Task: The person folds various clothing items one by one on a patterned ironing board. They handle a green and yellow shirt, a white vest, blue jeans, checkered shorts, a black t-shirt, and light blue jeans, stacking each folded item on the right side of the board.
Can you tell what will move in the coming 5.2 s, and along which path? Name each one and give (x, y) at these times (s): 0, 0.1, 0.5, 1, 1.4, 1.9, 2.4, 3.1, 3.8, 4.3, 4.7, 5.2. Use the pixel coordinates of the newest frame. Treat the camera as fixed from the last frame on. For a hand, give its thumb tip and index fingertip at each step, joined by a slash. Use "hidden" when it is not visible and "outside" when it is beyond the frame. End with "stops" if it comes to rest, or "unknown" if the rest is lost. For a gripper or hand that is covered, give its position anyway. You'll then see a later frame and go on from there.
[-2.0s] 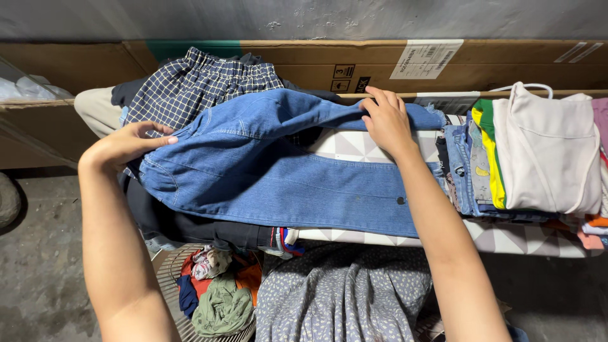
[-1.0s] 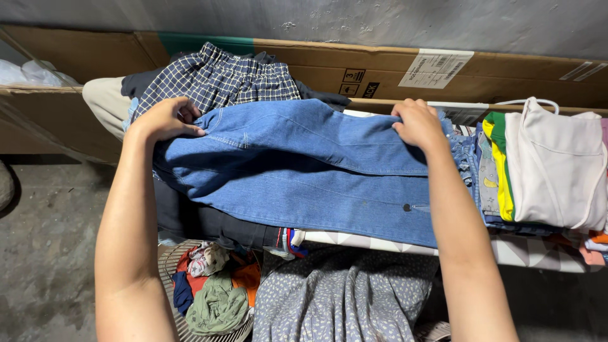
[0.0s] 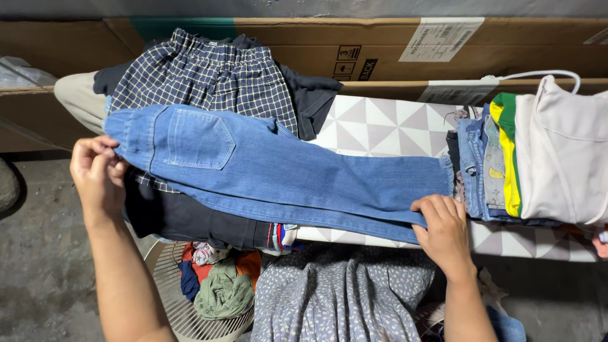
blue jeans: (280, 173) (278, 173) (277, 178) (278, 182) (278, 187) (284, 181) (259, 172) (276, 169) (212, 184) (219, 158) (273, 173) (398, 207)
left hand: (114, 151)/(100, 149) (121, 148)/(97, 149) (128, 169)/(90, 162) (126, 166)/(90, 158) (228, 150)/(239, 132) (263, 122)/(269, 120) (330, 184)/(331, 146) (346, 233)/(336, 181) (302, 236)/(285, 207) (311, 236)/(291, 205) (345, 276)/(348, 235) (398, 193)/(385, 152)
right hand: (415, 220)/(417, 207) (418, 222)/(419, 209) (430, 240)/(429, 225) (399, 172)/(405, 164) (403, 178)/(408, 169) (413, 169)/(418, 164) (370, 208)/(385, 172) (441, 220)/(446, 186) (151, 156)/(131, 105) (299, 170)/(319, 135) (342, 183)/(363, 134) (455, 230)/(477, 192)

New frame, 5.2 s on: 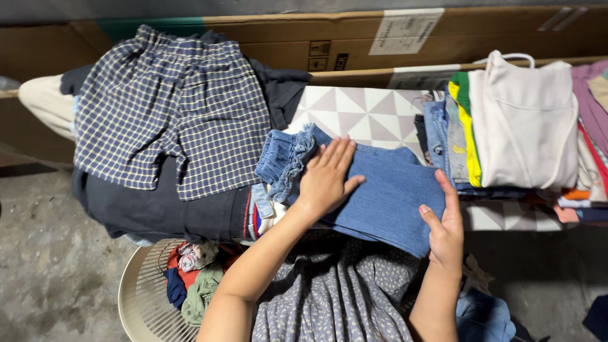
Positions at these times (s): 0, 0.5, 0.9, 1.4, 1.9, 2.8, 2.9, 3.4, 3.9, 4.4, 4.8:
blue jeans: (366, 192) (376, 190) (308, 175) (322, 150) (329, 170) (415, 141) (492, 111) (558, 102) (560, 106) (506, 155) (488, 155)
left hand: (364, 178)/(350, 139) (361, 252)/(350, 183) (350, 248)/(346, 211) (323, 168)/(311, 130) (306, 160)/(292, 127) (364, 124)/(372, 114) (417, 95)/(422, 84) (501, 92)/(490, 86) (501, 108)/(467, 78) (496, 99)/(519, 53) (501, 113)/(508, 68)
right hand: (420, 209)/(437, 172) (418, 199)/(439, 146) (314, 163)/(325, 124) (309, 190)/(312, 152) (356, 178)/(380, 151) (436, 227)/(435, 184) (443, 238)/(435, 193) (463, 257)/(445, 225) (591, 145)/outside (469, 118)/(483, 77) (473, 122)/(485, 75)

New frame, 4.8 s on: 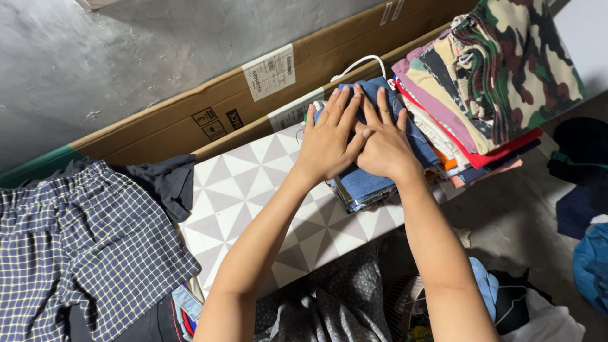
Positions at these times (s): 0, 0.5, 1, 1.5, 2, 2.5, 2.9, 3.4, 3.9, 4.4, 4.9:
blue jeans: (366, 181) (351, 138) stops
navy checkered shorts: (81, 247) (81, 247) (81, 247) (71, 253) (80, 257) (200, 257) (205, 249) (231, 166) (239, 195) (246, 199) (242, 196)
left hand: (368, 133)/(355, 93) (347, 160)/(332, 114) (147, 270)/(116, 257) (102, 300)/(60, 302) (108, 308)/(89, 287) (137, 288)/(118, 262) (139, 222)/(120, 217) (106, 167)/(86, 150) (178, 180)/(133, 163) (177, 182)/(119, 162) (166, 185)/(122, 157)
right hand: (355, 144)/(344, 103) (350, 146)/(352, 103) (196, 256)/(198, 234) (170, 254)/(172, 223) (187, 238)/(193, 233) (279, 234)/(285, 219) (261, 224)/(258, 201) (266, 281)/(260, 289) (239, 217)/(230, 196) (241, 115)/(252, 98) (257, 109)/(255, 102)

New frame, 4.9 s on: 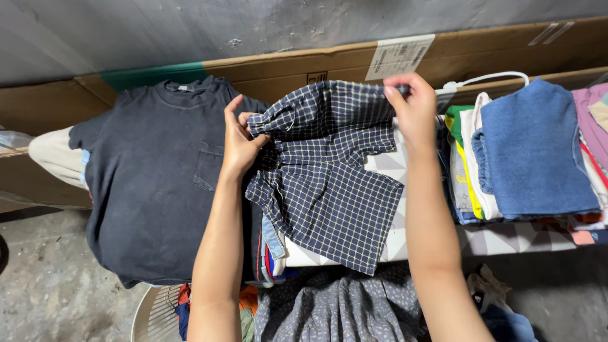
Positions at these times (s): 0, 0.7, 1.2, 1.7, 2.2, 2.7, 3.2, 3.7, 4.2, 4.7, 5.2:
navy checkered shorts: (328, 171) (327, 209) (330, 213) (337, 216) (365, 224) (327, 204) (333, 196) (350, 213) (394, 172) (542, 126) (554, 139)
left hand: (267, 135)/(241, 95) (249, 193)/(244, 158) (249, 194)/(241, 172) (330, 221)/(323, 185) (353, 293)/(347, 214) (343, 257)/(345, 238) (318, 241)/(335, 230) (280, 229)/(327, 224) (356, 194)/(361, 177) (513, 138)/(506, 123) (539, 168)/(491, 119)
right hand: (386, 93)/(389, 85) (369, 253)/(368, 248) (370, 269)/(371, 265) (369, 194)/(380, 166) (425, 194)/(420, 184) (386, 173)/(387, 143) (352, 216)/(346, 205) (388, 223)/(376, 210) (440, 268)/(421, 234) (458, 292)/(430, 261) outside

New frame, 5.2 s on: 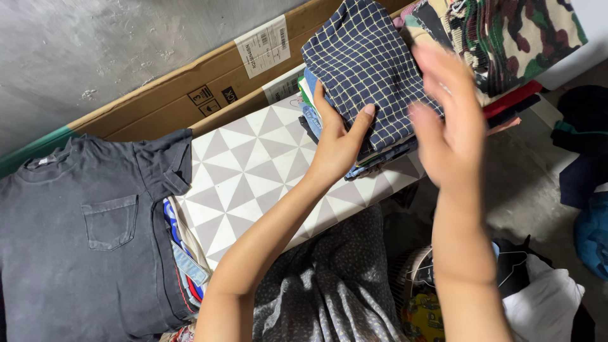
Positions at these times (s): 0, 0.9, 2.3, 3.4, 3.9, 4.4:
navy checkered shorts: (366, 76) (339, 87) stops
black pocket t-shirt: (81, 242) (81, 242) (68, 259) (86, 232) (127, 222) (30, 114)
left hand: (367, 106)/(324, 76) (294, 118)/(248, 82) (145, 215)/(109, 204) outside outside outside
right hand: (412, 112)/(419, 73) (340, 88)/(341, 51) (163, 154)/(159, 152) (123, 326)/(126, 304) (241, 125)/(238, 110) (294, 86)/(278, 84)

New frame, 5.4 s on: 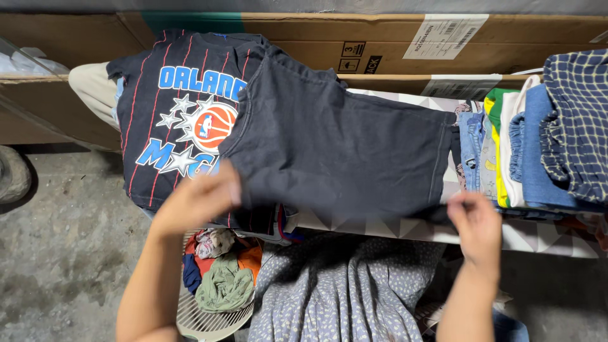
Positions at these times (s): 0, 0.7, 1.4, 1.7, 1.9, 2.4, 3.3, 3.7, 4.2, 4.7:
black pocket t-shirt: (337, 147) (349, 141) (336, 148) (336, 153) (334, 154) (342, 153) (343, 146) stops
left hand: (244, 190)/(238, 194) (223, 145)/(219, 118) (219, 175)/(215, 152) (217, 170)/(206, 146) (217, 172)/(205, 147) (298, 194)/(295, 157) (229, 147)/(271, 156) (243, 143)/(231, 130) (244, 154)/(247, 120) (246, 131)/(244, 91)
right hand: (452, 208)/(455, 200) (446, 202)/(468, 182) (425, 221)/(440, 202) (420, 228)/(434, 216) (416, 238)/(429, 225) (340, 233)/(350, 195) (279, 175)/(268, 151) (285, 167)/(278, 152) (291, 156)/(272, 135) (295, 149)/(278, 119)

